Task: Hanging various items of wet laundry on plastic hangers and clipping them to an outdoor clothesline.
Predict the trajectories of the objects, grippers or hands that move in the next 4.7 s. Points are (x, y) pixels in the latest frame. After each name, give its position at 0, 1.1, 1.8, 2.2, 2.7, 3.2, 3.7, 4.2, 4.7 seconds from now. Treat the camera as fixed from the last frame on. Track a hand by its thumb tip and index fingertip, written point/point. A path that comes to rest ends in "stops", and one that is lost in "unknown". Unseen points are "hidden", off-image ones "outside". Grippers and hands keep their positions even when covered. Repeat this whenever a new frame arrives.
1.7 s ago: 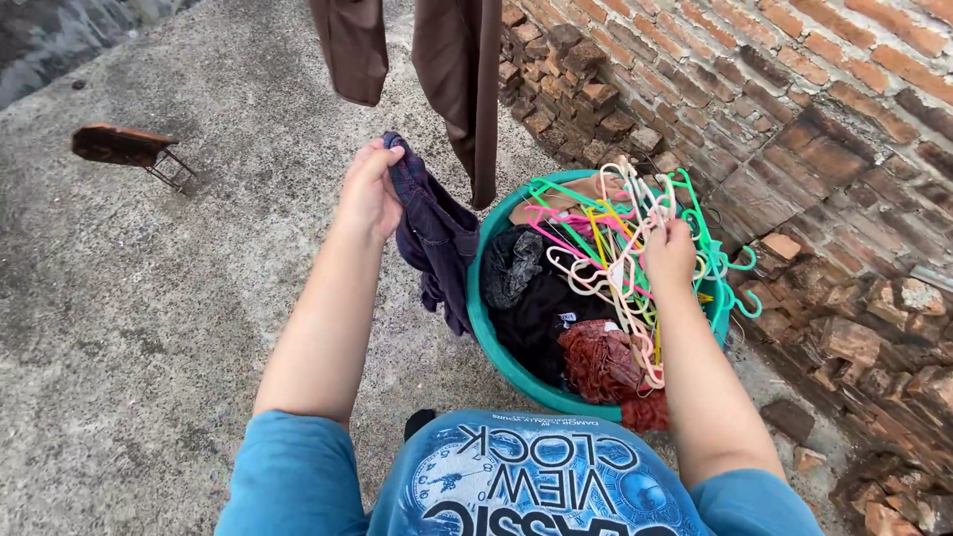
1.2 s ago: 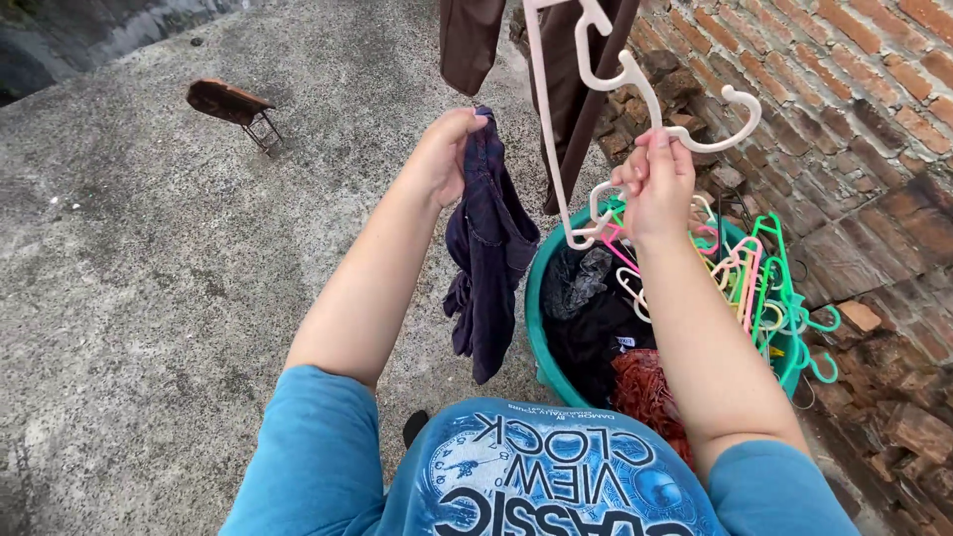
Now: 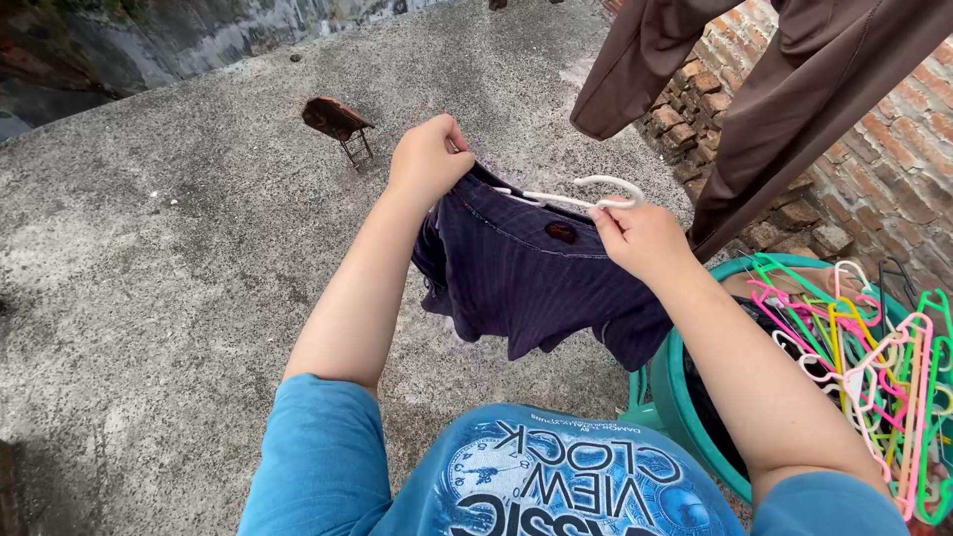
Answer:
purple plaid shirt: (529, 275) (545, 287) (565, 298) (568, 302) (533, 283) (523, 272) (594, 192) (703, 58) outside
white plastic hanger: (573, 203) (644, 171) (619, 174) (622, 163) (552, 137) (552, 121) outside outside outside
left hand: (466, 159)/(458, 149) (472, 160)/(473, 156) (518, 170)/(528, 150) (545, 182)/(519, 172) (492, 148)/(466, 148) (504, 145)/(474, 114) (511, 164)/(485, 98) (575, 124)/(565, 72) (644, 48)/outside
right hand: (594, 215)/(600, 219) (662, 174)/(659, 178) (629, 176)/(637, 177) (631, 162)/(633, 164) (602, 210)/(611, 157) (632, 201)/(648, 200) (800, 66)/(791, 84) outside outside

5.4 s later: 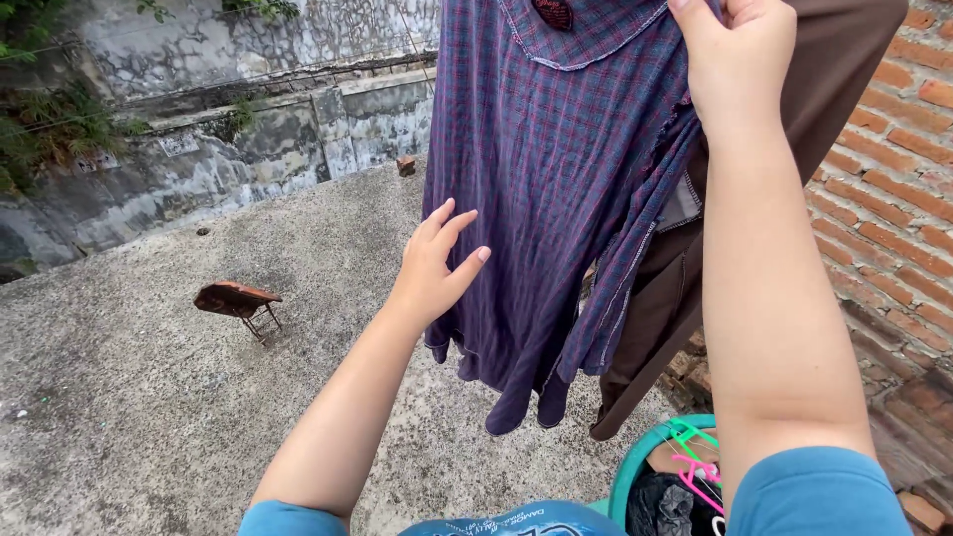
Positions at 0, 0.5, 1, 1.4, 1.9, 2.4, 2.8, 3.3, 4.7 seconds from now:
purple plaid shirt: (543, 179) (531, 303) stops
black trousers: outside outside outside outside outside outside outside outside (691, 532)
pale pink plastic hanger: (822, 529) (822, 529) (822, 529) (822, 529) (822, 529) (822, 529) (845, 516) (860, 516) outside
left hand: (484, 253)/(471, 212) (425, 275)/(427, 250) (517, 354)/(530, 344) (607, 410)/(619, 398) (726, 508)/(723, 496) (703, 514)/(687, 497) outside/(655, 504) (636, 511)/(629, 505) outside
right hand: outside (676, 350)/(689, 331) (774, 499)/(779, 490) outside outside outside outside outside outside

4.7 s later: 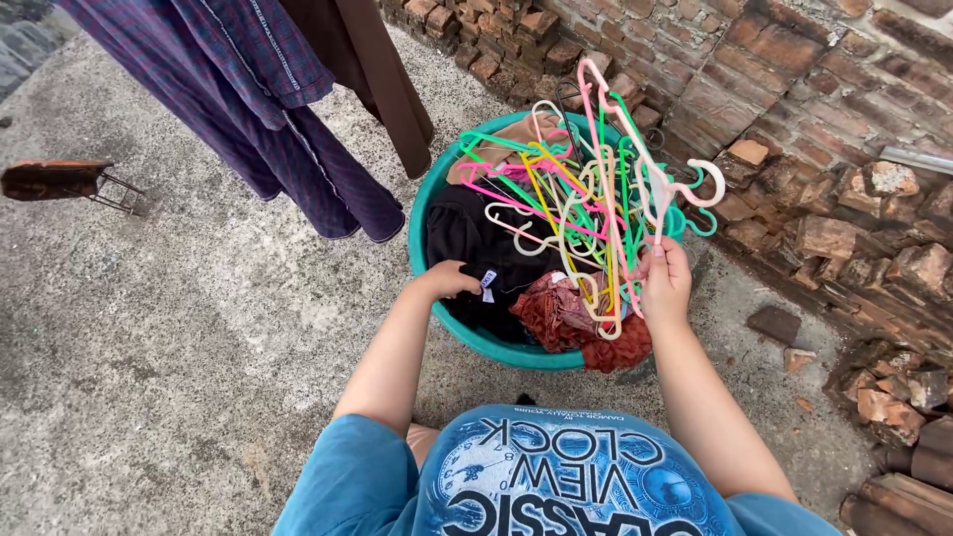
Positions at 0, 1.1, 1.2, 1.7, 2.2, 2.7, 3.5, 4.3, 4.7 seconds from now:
black trousers: (476, 261) (421, 263) (406, 253) (308, 218) (362, 223) (315, 251) outside outside (1, 413)
pale pink plastic hanger: (633, 179) (534, 200) (540, 202) (543, 205) (501, 219) (463, 173) (222, 160) (27, 225) (19, 134)
left hand: (477, 289)/(474, 285) (318, 249)/(301, 229) (302, 232)/(281, 208) (125, 193)/(91, 184) (218, 209)/(189, 192) (193, 232)/(161, 211) outside outside outside
right hand: (657, 248)/(647, 240) (527, 235)/(543, 234) (533, 256)/(557, 242) (541, 280)/(572, 263) (512, 284)/(527, 264) (442, 242)/(443, 224) (201, 294)/(202, 245) (88, 278)/(73, 263) outside/(44, 206)

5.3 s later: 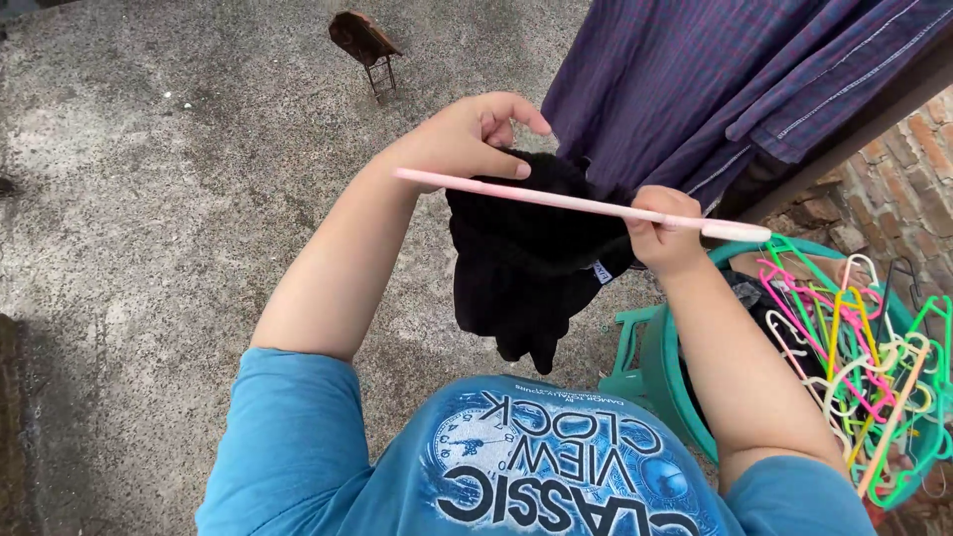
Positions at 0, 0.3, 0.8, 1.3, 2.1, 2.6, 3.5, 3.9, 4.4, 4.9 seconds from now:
black trousers: (529, 261) (538, 249) (540, 240) (529, 182) (614, 183) (612, 164) (640, 211) (751, 278) (752, 377) (744, 358)
pale pink plastic hanger: (573, 204) (601, 196) (601, 210) (645, 132) (693, 109) (693, 128) (746, 199) (909, 311) (813, 381) (820, 379)
left hand: (523, 169)/(537, 138) (482, 163)/(504, 142) (517, 134)/(529, 128) (626, 254)/(623, 223) (603, 193)/(594, 97) (664, 284)/(685, 235) (662, 192)/(649, 189) (763, 301)/(779, 279) (787, 386)/(803, 370) (766, 380)/(782, 362)
right hand: (621, 209)/(637, 216) (676, 211)/(697, 218) (631, 224)/(651, 224) (658, 148)/(664, 186) (710, 138)/(702, 173) (702, 151)/(697, 186) (752, 226)/(735, 248) (910, 352)/(885, 367) (860, 416)/(847, 408) (931, 464)/(929, 450)

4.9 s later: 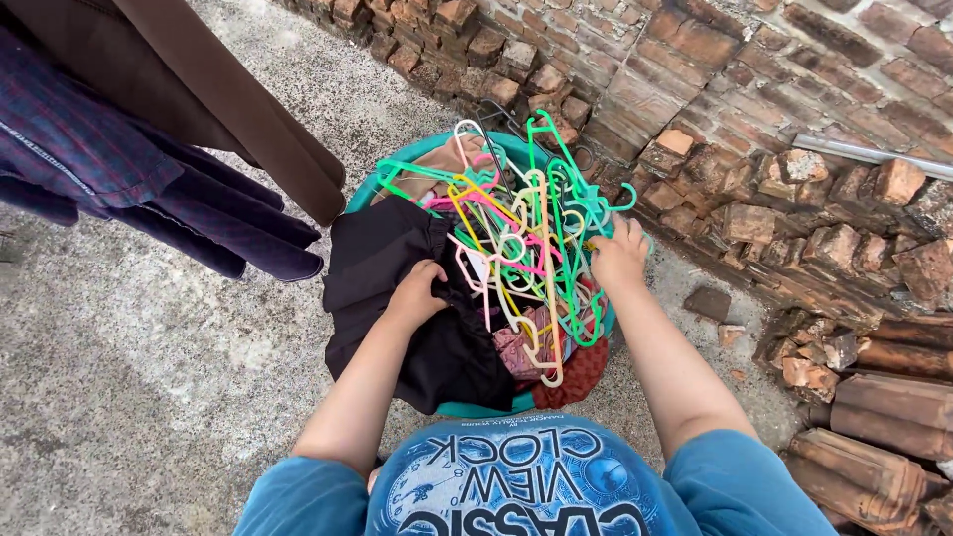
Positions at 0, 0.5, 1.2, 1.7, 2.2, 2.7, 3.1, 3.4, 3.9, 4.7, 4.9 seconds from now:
black trousers: (410, 305) (404, 313) (407, 307) (410, 308) (412, 322) (411, 316) (410, 316) (411, 318) (407, 320) (392, 320) (389, 324)
pale pink plastic hanger: (479, 268) (479, 268) (479, 268) (479, 268) (448, 285) (427, 268) (401, 274) stops
yellow clothespin: (591, 246) (593, 245) (450, 274) (450, 291) (455, 258) (433, 280) (434, 283) (438, 291) (429, 289) stops
left hand: (441, 304)/(439, 280) (447, 300)/(440, 285) (444, 288)/(435, 264) (444, 294)/(442, 277) (435, 304)/(432, 290) (435, 303)/(425, 290) (433, 304)/(431, 290) (433, 297)/(427, 289) (420, 309)/(423, 297) (410, 295)/(411, 287) (409, 299)/(408, 290)
right hand: (597, 253)/(592, 241) (600, 250)/(603, 244) (463, 273)/(456, 265) (452, 296)/(444, 287) (451, 268)/(451, 247) (434, 272)/(437, 268) (432, 278)/(435, 272) (436, 291)/(438, 286) (429, 283)/(427, 279) (424, 294)/(425, 285) (421, 305)/(431, 284)

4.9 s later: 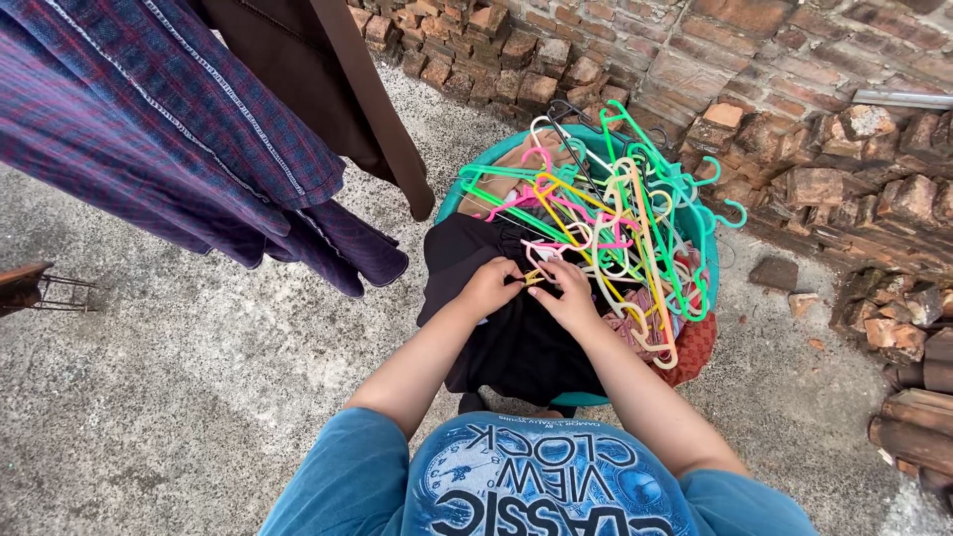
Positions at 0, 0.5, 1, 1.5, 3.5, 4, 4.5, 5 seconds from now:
black trousers: (503, 313) (504, 323) (485, 352) (433, 399) hidden hidden hidden outside
pale pink plastic hanger: (546, 256) (533, 266) (438, 350) (338, 492) hidden hidden hidden hidden
yellow clothespin: (533, 277) (520, 280) (468, 355) (416, 419) hidden hidden hidden hidden
left hand: (520, 286)/(518, 278) (512, 293)/(506, 284) (437, 314)/(413, 294) (353, 391)/(307, 384) outside outside outside (145, 418)/(103, 350)
right hand: (534, 290)/(543, 269) (560, 286)/(569, 287) (512, 313)/(520, 310) (500, 356)/(512, 322) unknown

